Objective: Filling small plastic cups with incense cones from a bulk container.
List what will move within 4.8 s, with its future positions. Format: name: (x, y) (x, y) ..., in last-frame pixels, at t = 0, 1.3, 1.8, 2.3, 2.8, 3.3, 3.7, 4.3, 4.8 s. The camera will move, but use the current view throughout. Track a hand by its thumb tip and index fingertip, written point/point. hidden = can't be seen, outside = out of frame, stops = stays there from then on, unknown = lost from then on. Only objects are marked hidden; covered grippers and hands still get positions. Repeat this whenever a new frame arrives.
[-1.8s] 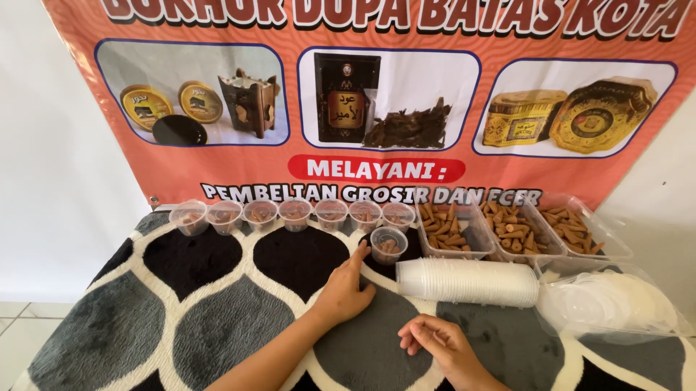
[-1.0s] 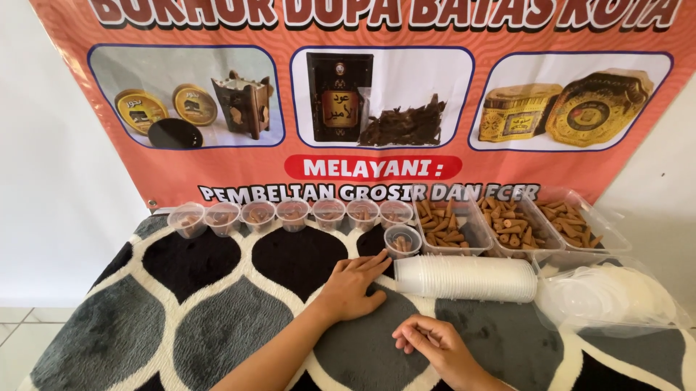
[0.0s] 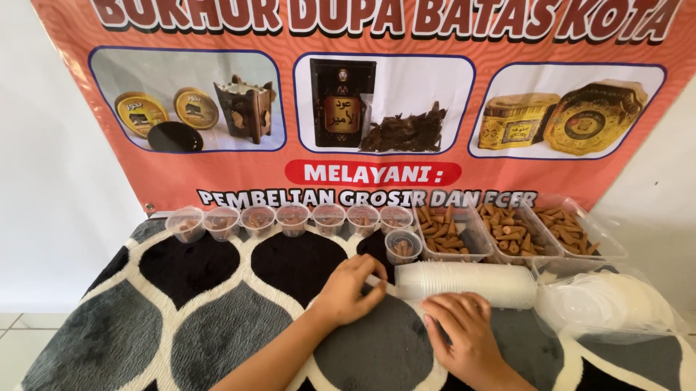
small clear plastic cup: (400, 281) (394, 280) (379, 273) (373, 274) (370, 272) (370, 270) (370, 270) (373, 274) (374, 275)
brown incense cone: hidden hidden hidden hidden hidden hidden (435, 216) (393, 256) (375, 283)
left hand: (384, 285)/(385, 280) (387, 305)/(399, 256) (363, 292)/(377, 252) (376, 297)/(372, 249) (373, 296)/(376, 241) (374, 293)/(377, 243) (374, 294)/(378, 244) (380, 297)/(379, 244) (382, 296)/(383, 248)
right hand: (424, 319)/(419, 306) (436, 303)/(434, 287) (433, 305)/(430, 292) (434, 235)/(434, 233) (429, 247)/(430, 240) (425, 248)/(429, 248) (432, 220)/(433, 215) (398, 272)/(400, 260) (378, 292)/(384, 290)

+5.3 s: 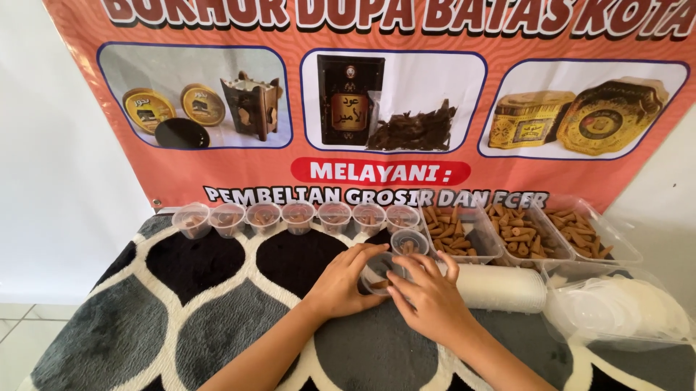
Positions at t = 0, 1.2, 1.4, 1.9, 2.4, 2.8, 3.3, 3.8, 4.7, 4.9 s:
brown incense cone: hidden hidden hidden hidden (466, 250) (463, 245) (397, 276) (380, 279) stops
right hand: (390, 289)/(388, 277) (443, 239)/(448, 256) (446, 242)/(453, 263) (455, 246)/(458, 259) (474, 257)/(464, 257) (471, 248)/(470, 246) (409, 287)/(408, 284) (393, 298)/(385, 291) (450, 229)/(451, 244) (448, 225)/(452, 254)

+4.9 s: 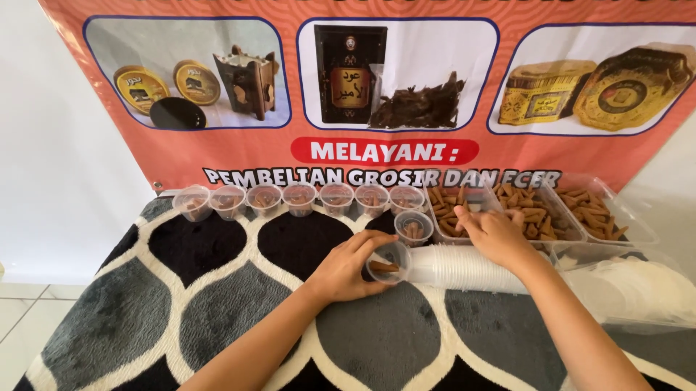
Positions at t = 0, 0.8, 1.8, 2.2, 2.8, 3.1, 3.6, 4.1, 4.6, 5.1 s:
brown incense cone: hidden hidden hidden hidden (439, 211) (399, 249) (390, 257) stops
right hand: (456, 207)/(460, 236) (442, 211)/(461, 230) (429, 203)/(453, 226) (431, 200)/(458, 224) (436, 238)/(430, 221) (403, 284)/(398, 262) (389, 287)/(391, 268) (390, 284)/(390, 264) (464, 198)/(456, 196) (452, 217)/(455, 220)

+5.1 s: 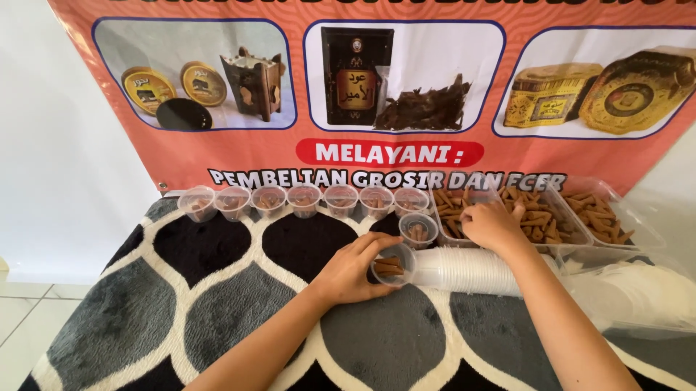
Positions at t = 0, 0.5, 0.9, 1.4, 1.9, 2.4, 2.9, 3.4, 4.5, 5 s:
brown incense cone: hidden hidden (468, 226) (445, 223) (400, 272) (395, 276) stops
right hand: (457, 220)/(460, 222) (463, 221)/(472, 228) (474, 219)/(463, 222) (472, 227)/(445, 217) (420, 268)/(396, 268) (412, 282)/(387, 265) (410, 284)/(384, 269) (454, 221)/(445, 209) (449, 218)/(447, 221) (458, 231)/(443, 225)

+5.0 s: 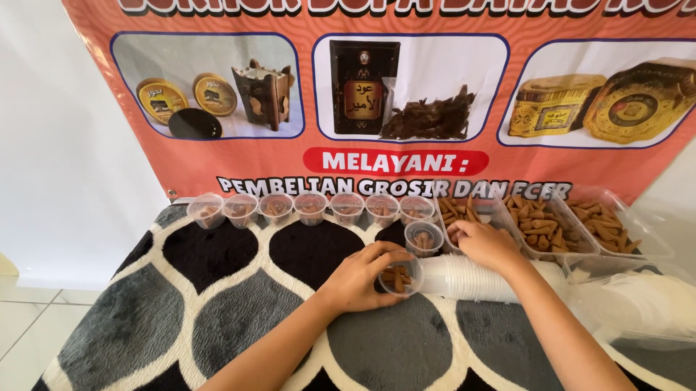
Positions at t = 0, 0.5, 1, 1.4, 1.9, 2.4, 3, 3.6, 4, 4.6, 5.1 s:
small clear plastic cup: (400, 275) (400, 275) (399, 274) (399, 275) (399, 274) (396, 274) (396, 283) (410, 308) (402, 314) stops
brown incense cone: hidden hidden hidden (453, 235) (419, 253) (399, 275) hidden hidden hidden hidden hidden
left hand: (409, 295)/(414, 256) (409, 296)/(414, 257) (408, 296)/(414, 255) (407, 296)/(413, 255) (406, 296)/(411, 250) (400, 294)/(405, 246) (399, 297)/(412, 266) (419, 328)/(411, 274) (409, 338)/(407, 284) (407, 341)/(406, 282) (407, 344)/(406, 285)
right hand: (463, 240)/(448, 233) (452, 237)/(448, 235) (451, 240)/(444, 244) (456, 231)/(449, 231) (431, 257)/(424, 258) (403, 290)/(403, 289) (459, 354)/(450, 365) unknown

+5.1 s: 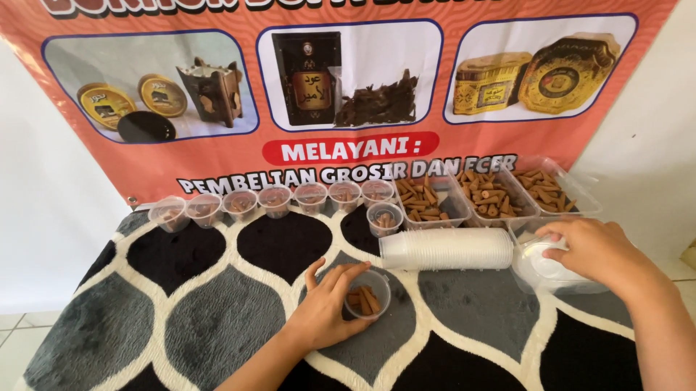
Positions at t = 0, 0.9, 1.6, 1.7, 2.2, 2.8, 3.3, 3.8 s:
small clear plastic cup: (367, 295) (369, 301) (373, 309) (374, 310) (381, 318) (389, 311) (391, 317) (397, 302)
round clear plastic lid: (541, 258) (417, 261) (374, 305) (375, 306) (382, 313) (390, 306) (391, 314) (396, 298)
left hand: (374, 319)/(368, 265) (377, 326)/(371, 269) (376, 333)/(377, 276) (375, 334)/(378, 276) (385, 337)/(377, 307) (384, 309)/(372, 272) (386, 312)/(385, 292) (385, 310)/(370, 272)
right hand: (546, 254)/(541, 241) (430, 281)/(419, 271) (390, 336)/(373, 327) (391, 336)/(374, 327) (392, 319)/(393, 285) (393, 306)/(384, 284) (392, 311)/(387, 289) (402, 298)/(396, 285)

